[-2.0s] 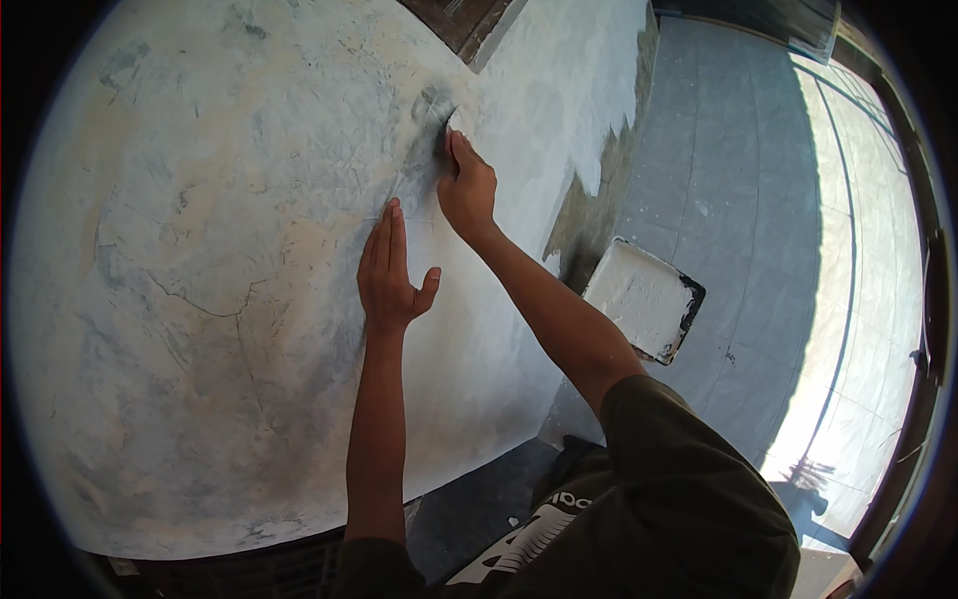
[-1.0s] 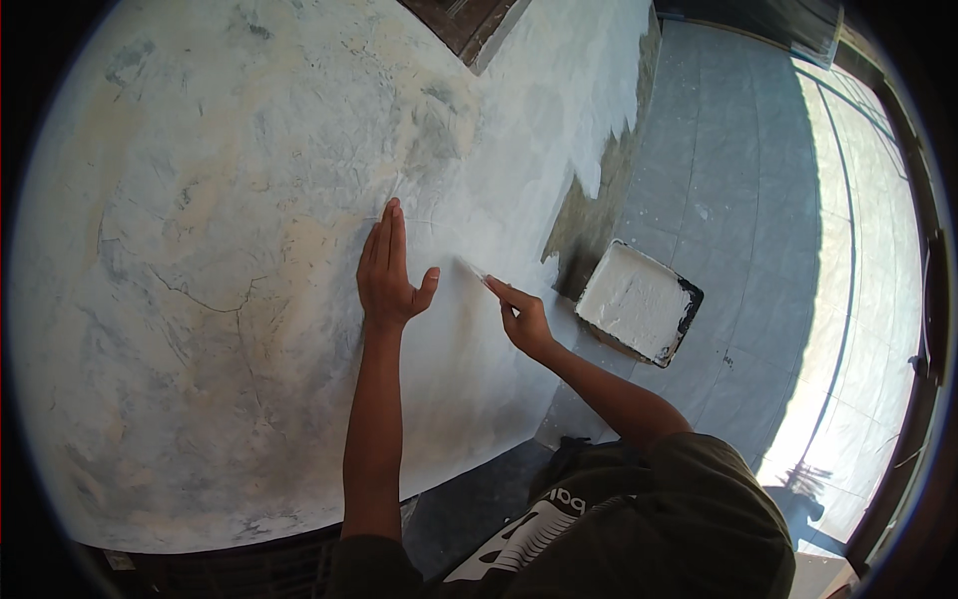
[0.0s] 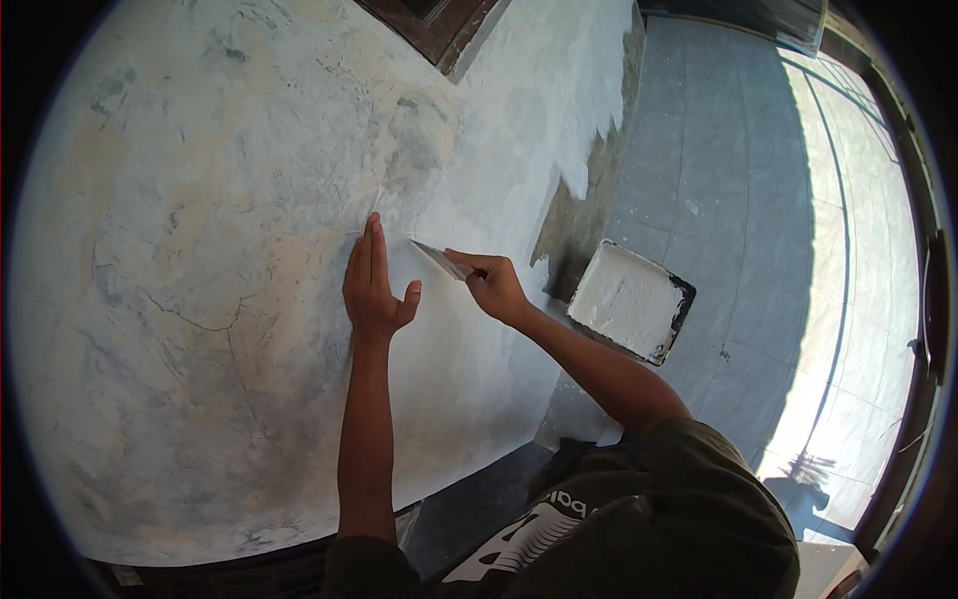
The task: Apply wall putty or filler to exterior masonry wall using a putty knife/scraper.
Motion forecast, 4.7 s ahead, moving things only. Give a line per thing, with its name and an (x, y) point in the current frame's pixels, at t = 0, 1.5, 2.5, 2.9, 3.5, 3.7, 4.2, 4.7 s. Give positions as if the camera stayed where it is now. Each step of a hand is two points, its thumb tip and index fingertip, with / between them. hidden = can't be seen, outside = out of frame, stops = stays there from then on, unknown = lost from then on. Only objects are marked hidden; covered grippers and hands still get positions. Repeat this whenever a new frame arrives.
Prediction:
putty scraper with red handle: (442, 261) (426, 197) (481, 224) (417, 118) (459, 132) (425, 167) (468, 195) (397, 170)
left hand: (419, 274)/(378, 221) (421, 273)/(378, 221) (422, 272)/(379, 220) (425, 270)/(383, 217) (425, 269)/(384, 216) (422, 271)/(381, 218) (423, 267)/(380, 214) (420, 271)/(358, 215)
right hand: (471, 273)/(448, 246) (440, 229)/(413, 209) (497, 241)/(488, 218) (424, 148)/(407, 115) (473, 153)/(461, 122) (427, 201)/(413, 171) (493, 229)/(481, 201) (407, 208)/(380, 181)

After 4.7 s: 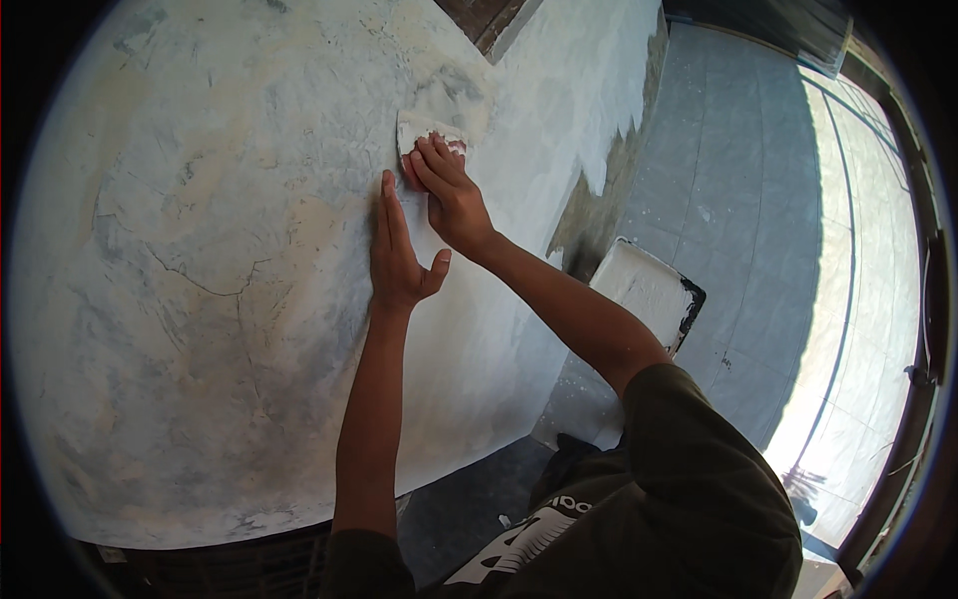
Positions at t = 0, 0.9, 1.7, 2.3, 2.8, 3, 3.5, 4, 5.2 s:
putty scraper with red handle: (428, 144) (505, 280) (458, 206) (457, 105) (501, 111) (452, 120) (505, 175) (445, 141) (518, 194)
left hand: (448, 248)/(388, 184) (455, 243)/(403, 179) (455, 243)/(405, 182) (462, 240)/(413, 178) (460, 240)/(412, 178) (458, 243)/(407, 182) (455, 241)/(408, 181) (457, 241)/(409, 181) (457, 242)/(400, 182)
right hand: (434, 184)/(411, 154) (525, 306)/(503, 286) (463, 241)/(442, 219) (454, 150)/(442, 107) (513, 143)/(506, 110) (458, 163)/(439, 125) (520, 204)/(515, 178) (450, 179)/(430, 147) (535, 221)/(526, 192)

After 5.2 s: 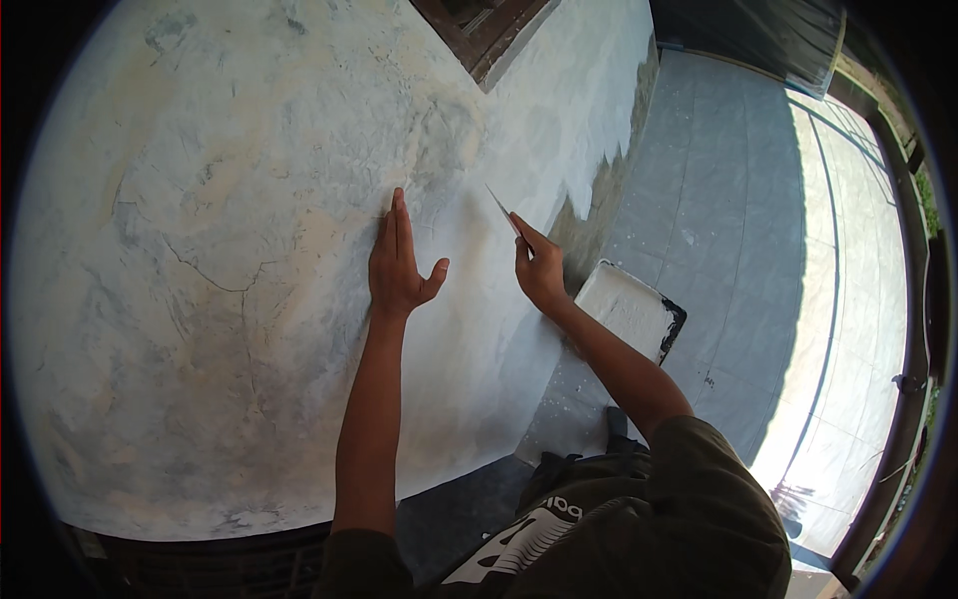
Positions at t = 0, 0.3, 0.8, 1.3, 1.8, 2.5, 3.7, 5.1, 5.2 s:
putty scraper with red handle: (506, 214) (477, 132) (479, 250) (438, 233) (620, 333) (671, 324) (641, 311) (632, 328) (632, 328)
left hand: (448, 257)/(398, 198) (452, 255)/(404, 196) (449, 257)/(401, 198) (444, 255)/(391, 201) (452, 262)/(402, 205) (558, 403)/(525, 388) (638, 392)/(618, 396) unknown
right hand: (520, 240)/(513, 213) (492, 165)/(482, 135) (508, 279)/(489, 254) (447, 269)/(426, 250) (627, 342)/(628, 325) (686, 326)/(685, 312) (646, 310)/(645, 299) (637, 327)/(636, 316) (637, 327)/(635, 316)

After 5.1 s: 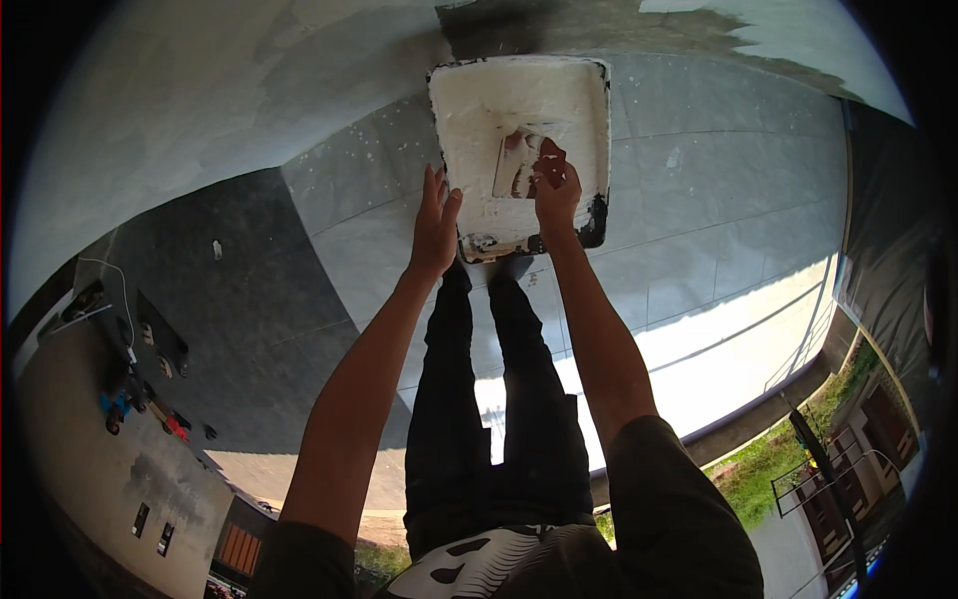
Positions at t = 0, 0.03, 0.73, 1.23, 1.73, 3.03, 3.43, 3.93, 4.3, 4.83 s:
putty scraper with red handle: (527, 165) (526, 165) (494, 181) (480, 183) (495, 172) (473, 157) (482, 148) (505, 162) (456, 158) (493, 145)
right hand: (534, 173)/(547, 158) (533, 173)/(547, 157) (496, 190)/(503, 172) (487, 191)/(491, 179) (498, 182)/(503, 169) (484, 170)/(488, 157) (497, 164)/(502, 151) (511, 170)/(517, 163) (473, 171)/(473, 164) (494, 161)/(497, 154)

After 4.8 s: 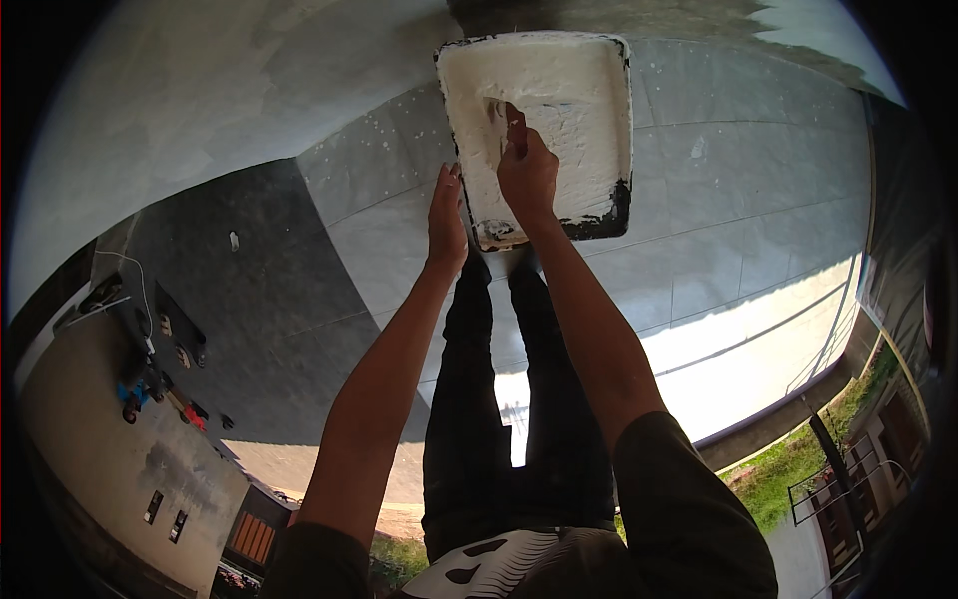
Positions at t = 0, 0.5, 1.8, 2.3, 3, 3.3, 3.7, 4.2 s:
putty scraper with red handle: (504, 129) (499, 144) (531, 151) (594, 151) (657, 95) hidden hidden hidden
right hand: (506, 145)/(509, 138) (507, 155)/(506, 145) (532, 161)/(532, 150) (602, 183)/(612, 161) (599, 203)/(663, 143) unknown

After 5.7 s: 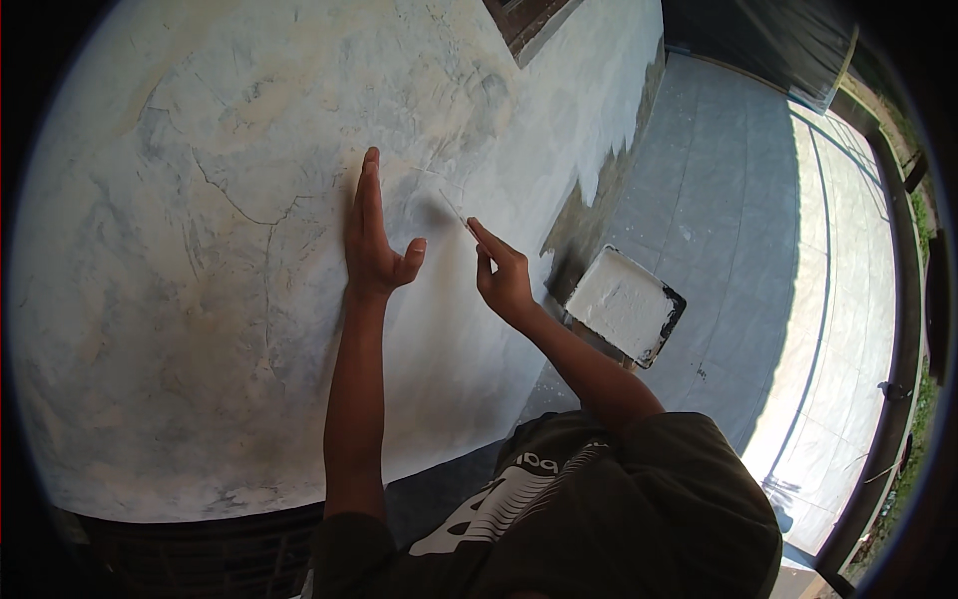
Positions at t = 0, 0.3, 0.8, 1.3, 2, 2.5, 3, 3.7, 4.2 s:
putty scraper with red handle: (461, 217) (474, 98) (405, 193) (422, 129) (469, 89) (492, 178) (425, 244) (439, 109) (493, 135)
right hand: (478, 249)/(468, 215) (486, 130)/(481, 101) (449, 217)/(425, 190) (429, 174)/(424, 129) (477, 120)/(474, 88) (493, 195)/(488, 172) (455, 268)/(442, 235) (449, 151)/(439, 111) (489, 176)/(493, 142)

